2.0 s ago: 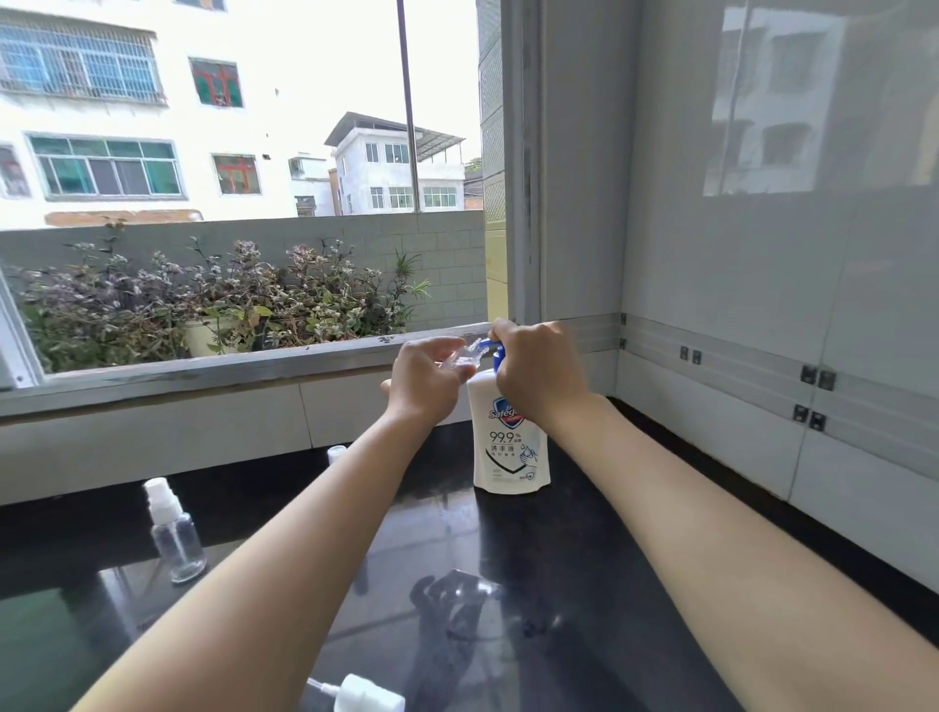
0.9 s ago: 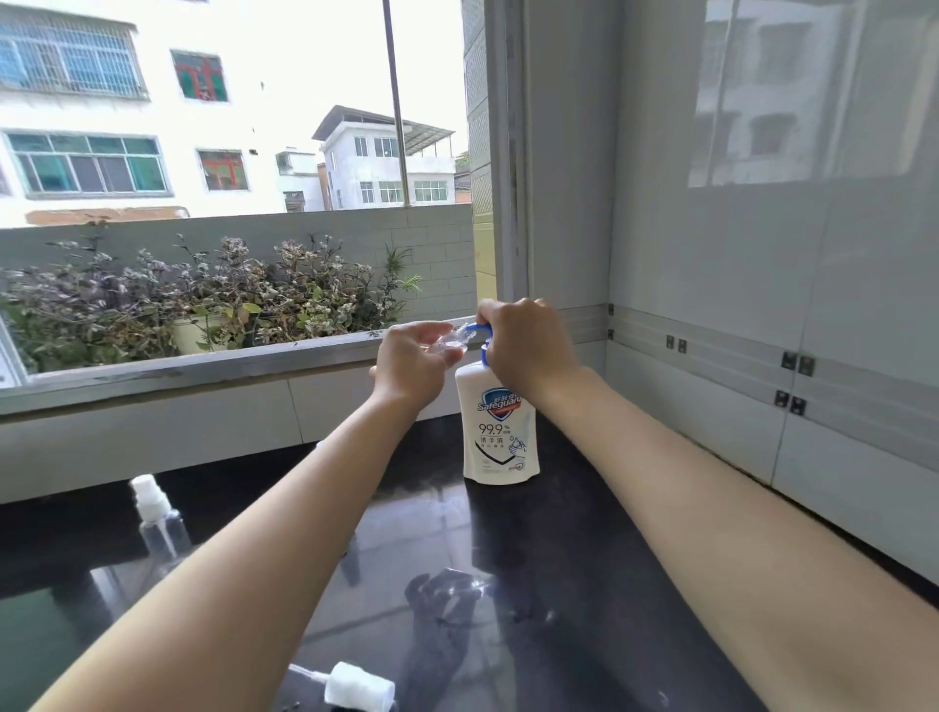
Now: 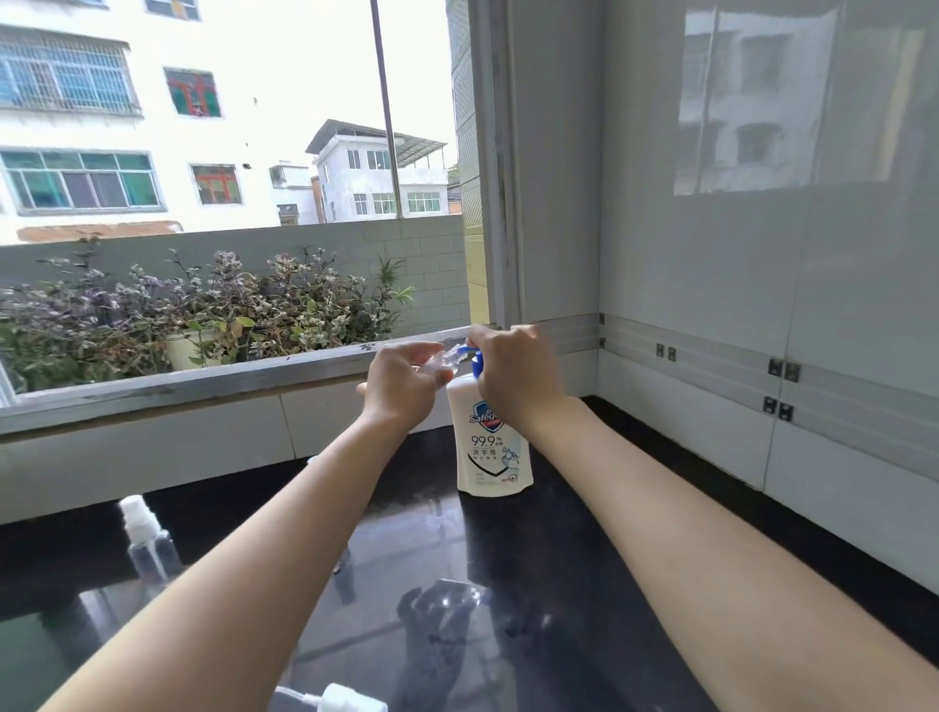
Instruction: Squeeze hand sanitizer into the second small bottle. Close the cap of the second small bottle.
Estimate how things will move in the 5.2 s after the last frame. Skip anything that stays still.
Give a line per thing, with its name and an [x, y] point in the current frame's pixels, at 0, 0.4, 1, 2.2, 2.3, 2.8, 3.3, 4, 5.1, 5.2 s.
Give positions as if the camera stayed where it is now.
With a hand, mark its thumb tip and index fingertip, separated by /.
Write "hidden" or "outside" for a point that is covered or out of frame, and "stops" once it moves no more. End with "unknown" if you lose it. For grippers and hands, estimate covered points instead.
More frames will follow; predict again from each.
small clear bottle: [443, 361] [445, 358] [440, 358] [288, 520] [241, 573] [153, 688] [185, 697] outside outside outside
white spray cap with tube: [351, 702] [351, 702] [351, 702] [351, 702] [351, 702] outside [350, 556] [263, 601] [254, 603] [252, 609]
left hand: [454, 364]/[443, 342] [455, 363]/[441, 341] [456, 357]/[440, 337] [332, 483]/[304, 469] [294, 527]/[265, 512] [221, 624]/[190, 609] [256, 640]/[227, 614] [283, 662]/[261, 631] [287, 668]/[260, 635] [287, 669]/[259, 635]
right hand: [491, 350]/[475, 346] [492, 354]/[476, 348] [491, 341]/[475, 342] [382, 491]/[372, 456] [331, 549]/[345, 536] outside/[305, 699] [299, 578]/[318, 538] [244, 633]/[223, 562] [205, 645]/[251, 546] [240, 626]/[238, 526]

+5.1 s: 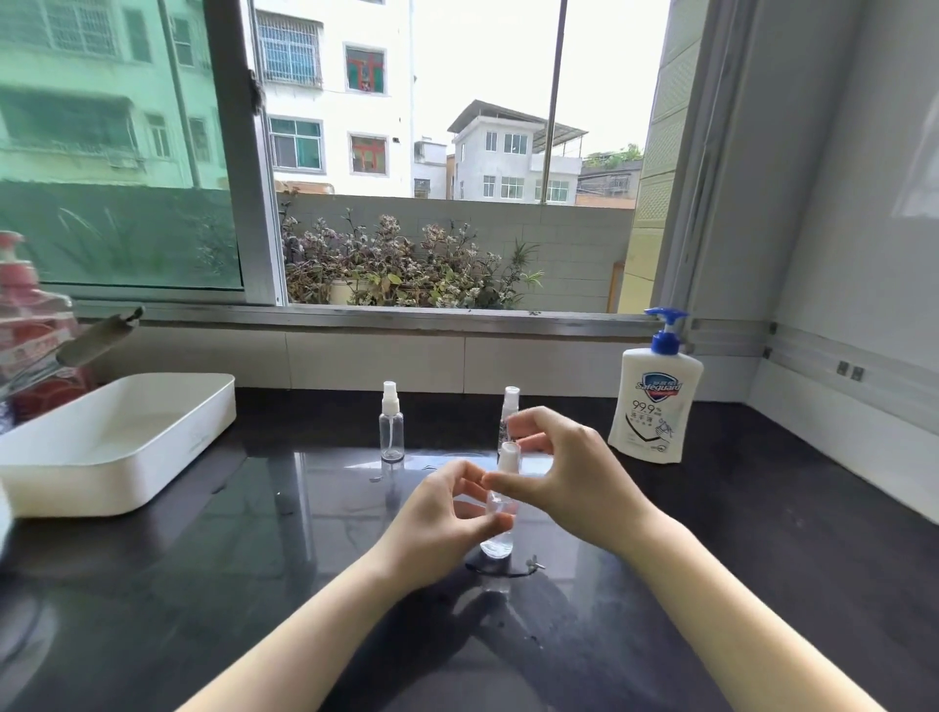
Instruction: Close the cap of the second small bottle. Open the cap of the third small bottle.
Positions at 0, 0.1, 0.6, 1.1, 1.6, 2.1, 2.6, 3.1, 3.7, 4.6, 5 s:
small clear bottle: [499, 524] [498, 523] [499, 524] [499, 526] [498, 525] [501, 525] [493, 429] [478, 440] stops
white spray cap with tube: [509, 461] [508, 465] [507, 465] [504, 469] [505, 470] [505, 465] [503, 389] [480, 398] stops
small clear bottle: [392, 437] [392, 437] [392, 437] [392, 437] [392, 437] [392, 437] [392, 437] [392, 437] [384, 434] [499, 512] [507, 526]
white spray cap with tube: [390, 398] [390, 398] [390, 398] [390, 398] [390, 398] [390, 398] [390, 398] [390, 398] [384, 393] [500, 456] [521, 467]
left hand: [516, 514]/[496, 489] [516, 515]/[494, 489] [515, 515]/[493, 490] [514, 516]/[492, 492] [512, 518]/[493, 491] [519, 518]/[503, 513] [452, 458]/[437, 432] [438, 463]/[436, 439] [424, 464]/[425, 445] [534, 517]/[527, 493] [536, 530]/[518, 529]
right hand: [481, 476]/[502, 426] [499, 473]/[498, 410] [499, 474]/[494, 414] [495, 471]/[494, 415] [492, 485]/[492, 454] [487, 467]/[517, 480] [486, 384]/[505, 399] [463, 397]/[489, 403] [369, 406]/[389, 420] [481, 469]/[522, 485] [488, 480]/[507, 436]

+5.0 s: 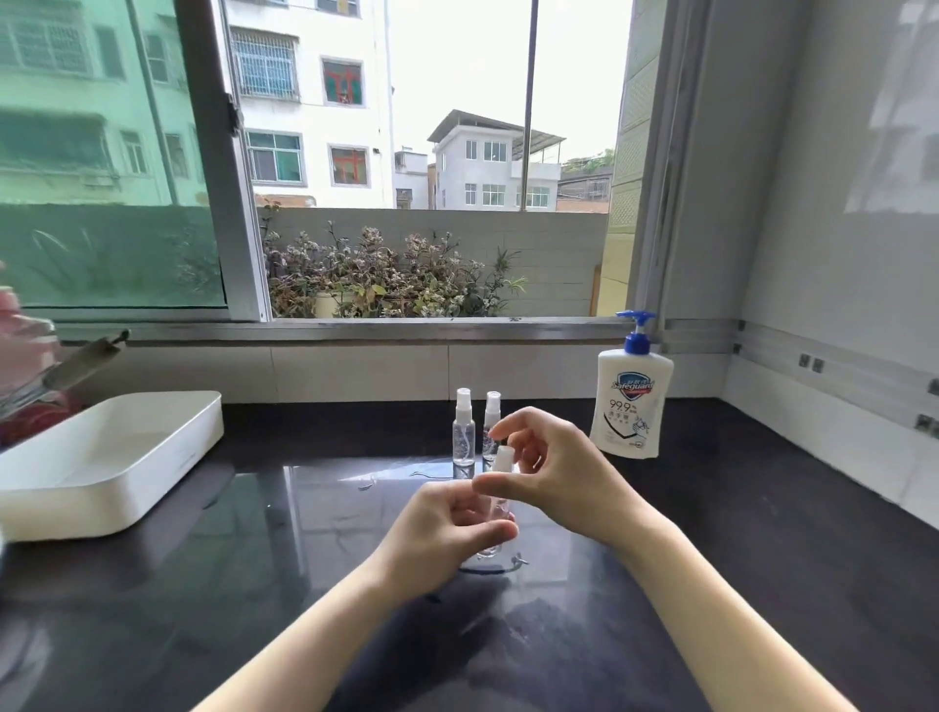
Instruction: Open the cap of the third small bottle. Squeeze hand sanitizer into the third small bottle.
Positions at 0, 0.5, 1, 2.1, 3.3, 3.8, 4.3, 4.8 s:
small clear bottle: [491, 524] [484, 525] [487, 524] [442, 465] [601, 334] [598, 340] [599, 336] [599, 328]
white spray cap with tube: [502, 467] [495, 465] [495, 464] [534, 548] hidden [533, 526] stops
left hand: [517, 526]/[501, 526] [511, 520]/[487, 530] [512, 519]/[502, 513] [459, 467]/[445, 447] [616, 344]/[597, 324] [614, 344]/[600, 321] stops
right hand: [468, 480]/[487, 438] [480, 479]/[473, 430] [463, 486]/[475, 449] [511, 561]/[506, 524] [642, 332]/[631, 300] [644, 340]/[631, 315] [648, 324]/[629, 322] [649, 316]/[631, 319]

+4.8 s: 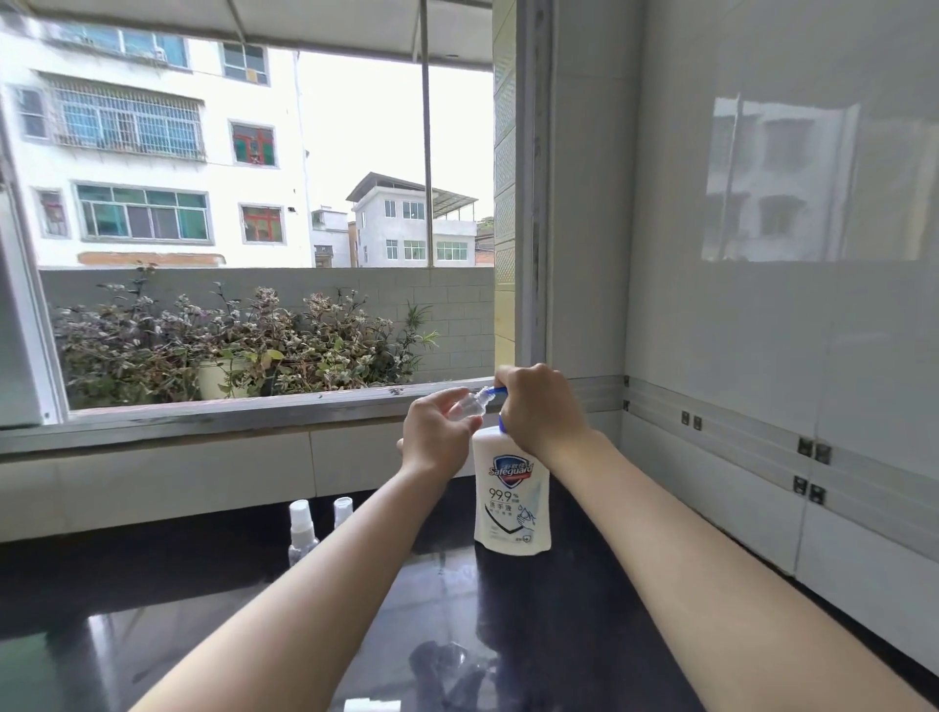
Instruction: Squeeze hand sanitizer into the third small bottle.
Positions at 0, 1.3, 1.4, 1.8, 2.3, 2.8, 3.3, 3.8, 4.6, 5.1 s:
right hand: [519, 389]/[502, 393] [519, 402]/[500, 396] [519, 407]/[498, 399] [521, 405]/[501, 401] [515, 391]/[500, 390] [521, 401]/[503, 393] [520, 418]/[500, 404] [517, 399]/[498, 394] [516, 409]/[500, 398] [509, 384]/[498, 385]

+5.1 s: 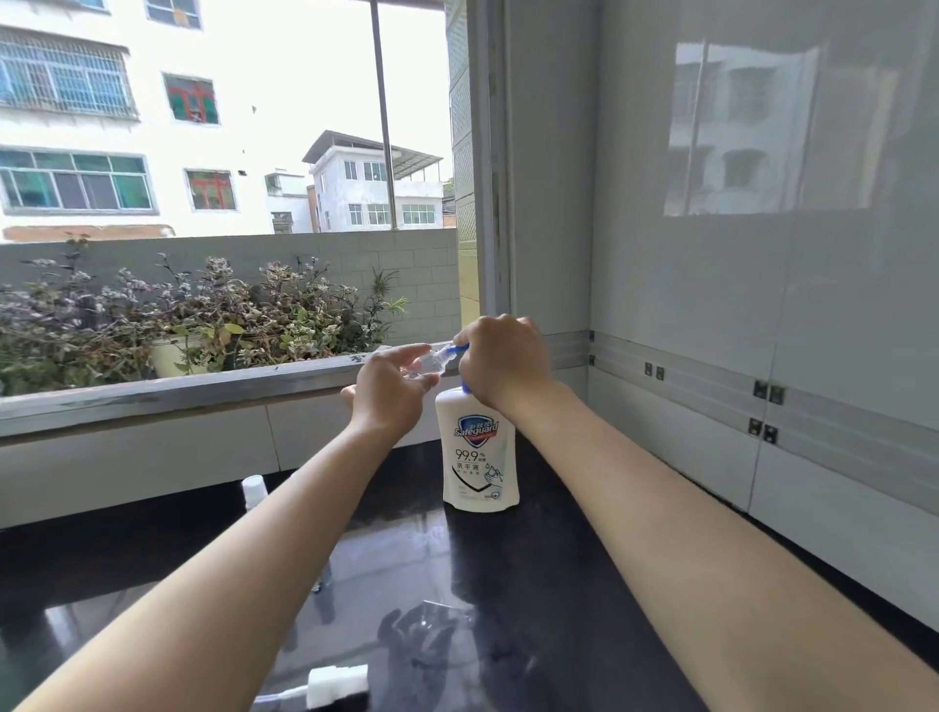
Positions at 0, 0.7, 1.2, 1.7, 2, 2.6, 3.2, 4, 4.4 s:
right hand: [469, 343]/[459, 345] [470, 348]/[456, 351] [479, 352]/[454, 340] [481, 365]/[455, 346] [480, 358]/[458, 348] [474, 346]/[454, 341] [482, 364]/[459, 356] [474, 356]/[460, 359] [473, 350]/[454, 350]

